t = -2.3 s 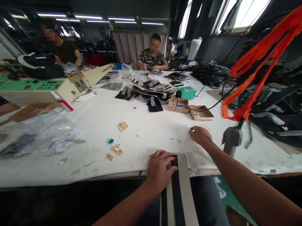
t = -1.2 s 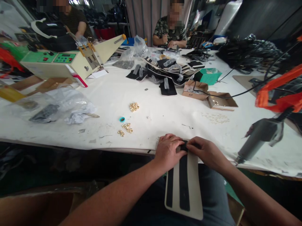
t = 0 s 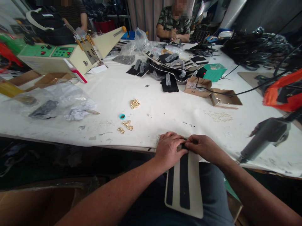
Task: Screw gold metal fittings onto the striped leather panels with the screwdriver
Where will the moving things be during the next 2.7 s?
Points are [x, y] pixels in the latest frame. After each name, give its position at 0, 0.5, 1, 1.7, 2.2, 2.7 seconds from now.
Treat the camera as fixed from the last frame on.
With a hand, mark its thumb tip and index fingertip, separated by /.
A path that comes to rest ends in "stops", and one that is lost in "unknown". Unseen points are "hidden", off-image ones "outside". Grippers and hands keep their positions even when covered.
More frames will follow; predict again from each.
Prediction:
grey electric screwdriver: [262, 137] [262, 137] [271, 138] [225, 126] [219, 127] [217, 128]
right hand: [186, 145]/[188, 149] [223, 145]/[225, 146] [244, 134]/[244, 138] [198, 127]/[207, 140] [192, 129]/[197, 138] [189, 133]/[193, 137]

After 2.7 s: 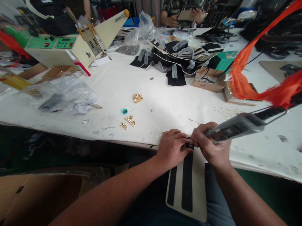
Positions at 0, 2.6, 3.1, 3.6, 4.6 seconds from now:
striped beige and black leather panel: [187, 180] [127, 203] [125, 193] [123, 185] [182, 170]
grey electric screwdriver: [230, 129] hidden hidden hidden outside
left hand: [192, 151]/[192, 144] [109, 203]/[129, 181] unknown
right hand: [195, 133]/[199, 138] [144, 133]/[149, 134] unknown

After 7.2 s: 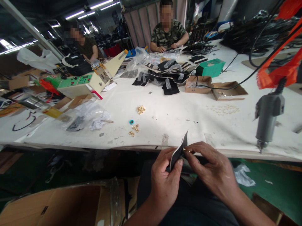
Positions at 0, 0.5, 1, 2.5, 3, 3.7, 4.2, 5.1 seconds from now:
striped beige and black leather panel: [181, 157] [181, 156] [180, 158] [196, 174] [197, 173] [194, 171] [192, 167] [195, 153]
gold metal fitting: [186, 150] [185, 149] [181, 146] hidden hidden hidden hidden hidden
small flat-headed gold screw: hidden hidden hidden [198, 190] [196, 187] [194, 184] [193, 184] hidden
left hand: [181, 160]/[183, 155] [181, 162]/[182, 151] [187, 170]/[182, 150] [188, 145]/[186, 133] [192, 146]/[193, 138] [191, 145]/[192, 138] [190, 145]/[191, 138] [193, 150]/[191, 140]
right hand: [188, 152]/[185, 153] [189, 150]/[188, 151] [179, 166]/[181, 148] [196, 142]/[199, 147] [196, 142]/[195, 145] [236, 164]/[236, 159] [234, 142]/[232, 139] [212, 118]/[212, 122]

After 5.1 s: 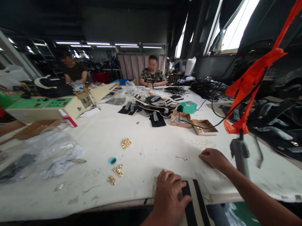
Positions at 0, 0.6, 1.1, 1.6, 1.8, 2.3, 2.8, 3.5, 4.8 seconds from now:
striped beige and black leather panel: [194, 206] [191, 204] outside outside stops
grey electric screwdriver: [241, 158] [241, 158] [241, 158] [241, 158] [241, 158] [241, 158] [241, 158] [214, 165] [205, 168]
right hand: [200, 155]/[201, 159] [201, 153]/[202, 157] [191, 189]/[194, 195] [190, 190]/[191, 192] [189, 189]/[193, 194] [189, 188]/[191, 193] unknown

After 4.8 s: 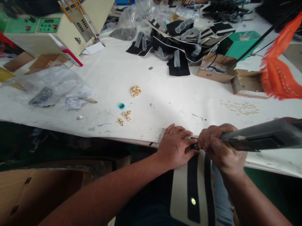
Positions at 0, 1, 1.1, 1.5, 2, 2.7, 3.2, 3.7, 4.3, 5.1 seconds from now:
striped beige and black leather panel: [193, 183] [194, 180] [193, 180] [193, 182] [216, 154] [195, 141] [191, 142] [193, 143] [204, 150] [209, 164]
grey electric screwdriver: [255, 138] [297, 149] [300, 150] [301, 144] stops
gold metal fitting: hidden hidden hidden hidden [236, 123] [195, 117] [191, 120] [193, 122] [213, 122] [214, 145]
small flat-headed gold screw: [193, 202] [191, 197] [190, 196] [191, 198] hidden hidden hidden hidden hidden hidden

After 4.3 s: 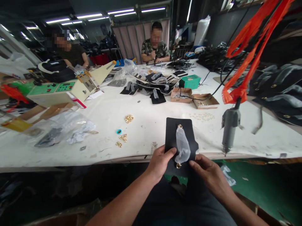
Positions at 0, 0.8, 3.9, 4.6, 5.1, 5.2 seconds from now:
striped beige and black leather panel: [181, 147] [181, 153] hidden hidden hidden hidden
black leather panel with wrapped handle: [158, 97] [158, 97] [158, 97] [158, 97] [154, 122] [157, 137]
gold metal fitting: [180, 127] [181, 140] hidden hidden hidden hidden
left hand: [176, 146]/[179, 147] [177, 148]/[180, 146] [134, 152]/[138, 153] [156, 152]/[152, 157] [147, 145]/[147, 144] [144, 142]/[144, 138]
right hand: [191, 161]/[190, 162] [182, 142]/[184, 145] [170, 159]/[171, 161] [154, 111]/[154, 105] [152, 134]/[152, 133] [154, 144]/[159, 146]

